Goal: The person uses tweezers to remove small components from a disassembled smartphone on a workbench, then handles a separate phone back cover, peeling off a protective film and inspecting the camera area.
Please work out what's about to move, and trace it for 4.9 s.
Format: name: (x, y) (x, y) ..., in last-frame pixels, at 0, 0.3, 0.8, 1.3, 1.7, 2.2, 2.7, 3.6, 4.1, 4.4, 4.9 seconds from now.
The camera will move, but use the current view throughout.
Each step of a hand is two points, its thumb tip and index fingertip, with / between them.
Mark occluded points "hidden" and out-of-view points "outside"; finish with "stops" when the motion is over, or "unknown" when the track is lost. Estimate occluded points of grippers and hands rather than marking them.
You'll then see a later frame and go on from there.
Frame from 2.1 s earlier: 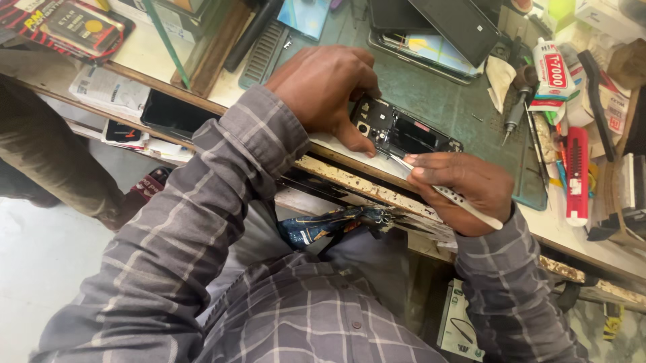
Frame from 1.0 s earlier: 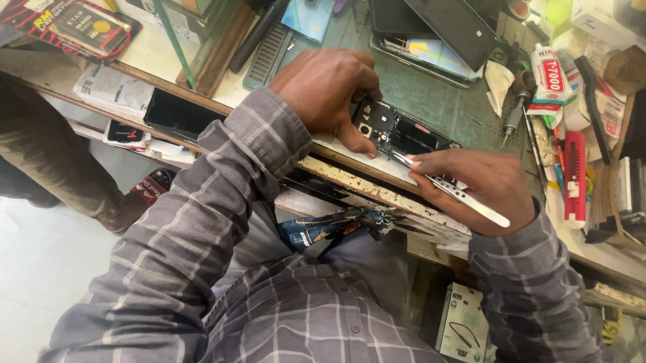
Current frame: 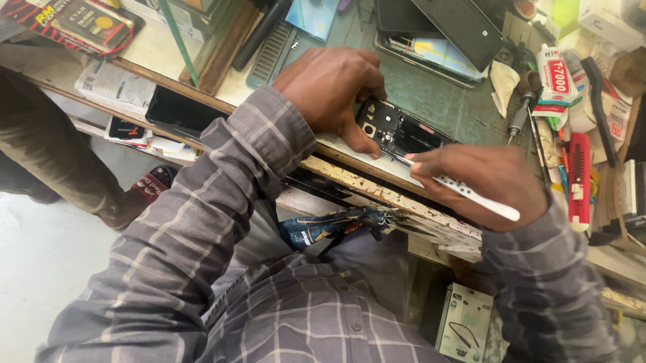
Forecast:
silver tweezers: (457, 188) (437, 204) (438, 204) (445, 193) (439, 196) (440, 196) (448, 189) (458, 177) (457, 181) (449, 193) (453, 187)
left hand: (367, 159)/(368, 98) (367, 155)/(369, 97) (368, 155)/(371, 97) (385, 169)/(356, 99) (403, 163)/(354, 107) (397, 164)/(358, 107) (404, 168)/(360, 104) stops
right hand: (422, 187)/(419, 170) (413, 187)/(415, 178) (413, 187)/(414, 179) (411, 180)/(415, 172) (422, 180)/(417, 168) (419, 184)/(413, 170) (419, 180)/(427, 169) (424, 169)/(432, 156) (421, 173)/(427, 159) (414, 178)/(419, 166) (419, 179)/(420, 160)

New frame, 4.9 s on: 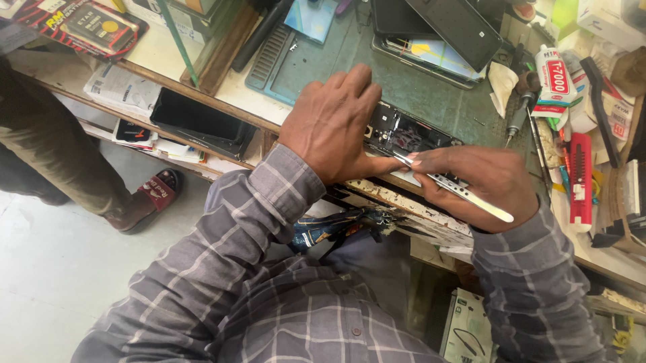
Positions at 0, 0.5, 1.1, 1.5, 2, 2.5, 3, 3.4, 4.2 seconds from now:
silver tweezers: (453, 188) (445, 197) (433, 203) (440, 200) (441, 195) (453, 191) (428, 177) (417, 177) (460, 193)
left hand: (407, 169)/(358, 109) (407, 166)/(358, 112) (400, 165)/(354, 115) (402, 172)/(353, 115) (391, 175)/(375, 83) (382, 166)/(399, 85) (378, 162)/(371, 87) (380, 159)/(370, 100) (383, 161)/(368, 89)
right hand: (420, 180)/(420, 160) (411, 182)/(417, 172) (407, 186)/(413, 177) (411, 187)/(417, 176) (414, 182)/(420, 172) (422, 183)/(431, 166) (399, 162)/(404, 155) (394, 163)/(404, 159) (441, 169)/(450, 144)

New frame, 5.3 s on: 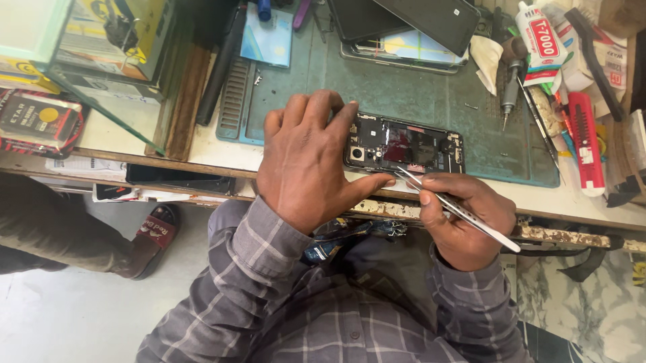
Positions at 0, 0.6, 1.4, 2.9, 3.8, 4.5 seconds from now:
silver tweezers: (458, 210) (458, 205) (463, 211) (434, 230) (429, 197) (401, 188)
left hand: (388, 185)/(351, 104) (388, 182)/(353, 105) (389, 185)/(354, 106) (387, 183)/(355, 109) (383, 186)/(354, 107) (374, 182)/(346, 111)
right hand: (423, 194)/(433, 181) (423, 189)/(427, 177) (427, 195)/(437, 182) (395, 208)/(410, 194) (404, 188)/(405, 174) (395, 184)/(396, 166)

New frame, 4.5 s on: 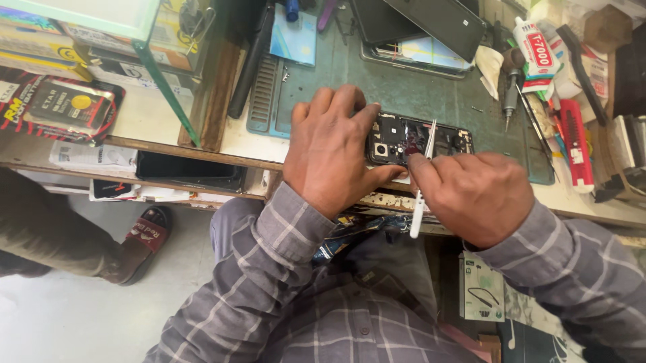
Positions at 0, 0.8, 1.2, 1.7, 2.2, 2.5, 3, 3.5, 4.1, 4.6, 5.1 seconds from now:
silver tweezers: (424, 179) (420, 174) (424, 174) (434, 170) (474, 161) (491, 158) (475, 211) (481, 233) (486, 252) (485, 256) (491, 251)
tiny dark phone component: hidden hidden hidden hidden hidden hidden (457, 200) (452, 219) (454, 228) (451, 231) (452, 235)
left hand: (398, 174)/(375, 106) (397, 173)/(371, 114) (399, 174)/(370, 113) (399, 174)/(372, 111) (399, 174)/(372, 104) (398, 170)/(371, 90) (446, 206)/(447, 190) (437, 217)/(441, 217) (442, 228)/(446, 229) (437, 227)/(440, 231) (437, 227)/(445, 233)
right hand: (418, 175)/(420, 159) (420, 172)/(423, 159) (427, 173)/(429, 164) (427, 174)/(431, 161) (444, 157)/(440, 159) (459, 155)/(452, 158) (451, 209)/(462, 195) (455, 234)/(455, 218) (458, 235)/(455, 224) (457, 241)/(452, 229) (461, 239)/(453, 238)

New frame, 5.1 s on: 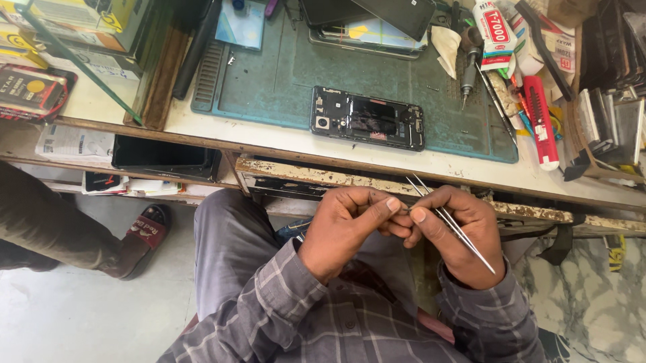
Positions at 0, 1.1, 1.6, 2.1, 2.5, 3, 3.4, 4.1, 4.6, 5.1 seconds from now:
silver tweezers: (451, 224) (438, 236) (490, 147) (476, 122) (475, 119) (489, 116) (554, 134) (439, 150) (433, 151) (431, 149)
disassembled black smartphone: (367, 119) (367, 119) (367, 119) (381, 119) (380, 118) stops
tiny dark phone component: (407, 209) (402, 224) (420, 176) (436, 136) (447, 107) (448, 109) (448, 109) (448, 109) hidden hidden
left hand: (392, 203)/(404, 209) (395, 231)/(386, 222) (329, 112)/(316, 115) (336, 108)/(325, 79) (333, 108)/(323, 84) (334, 109)/(324, 83) (327, 150)/(342, 68) (333, 148)/(338, 66) (332, 155)/(340, 63) (331, 156)/(344, 65)
right hand: (419, 214)/(414, 214) (407, 236)/(414, 221) (464, 133)/(469, 127) (457, 112)/(460, 109) (455, 112)/(455, 107) (465, 103)/(464, 96) (513, 111)/(506, 96) (401, 147)/(394, 144) (394, 143)/(392, 143) (389, 144)/(388, 142)

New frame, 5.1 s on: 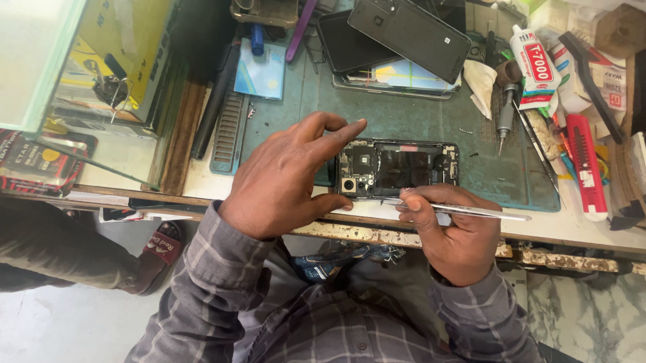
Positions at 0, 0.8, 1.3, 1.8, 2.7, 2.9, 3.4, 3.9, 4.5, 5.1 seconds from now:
silver tweezers: (456, 209) (454, 196) (455, 207) (454, 206) (456, 204) (455, 203) (472, 230) (461, 252) (502, 207) (533, 174)
right hand: (410, 199)/(407, 193) (407, 193)/(404, 195) (410, 198)/(408, 193) (410, 198)/(408, 193) (414, 197)/(407, 195) (410, 199)/(405, 194) (420, 222)/(415, 215) (415, 230)/(423, 217) (585, 187)/(585, 209) (586, 163)/(603, 163)

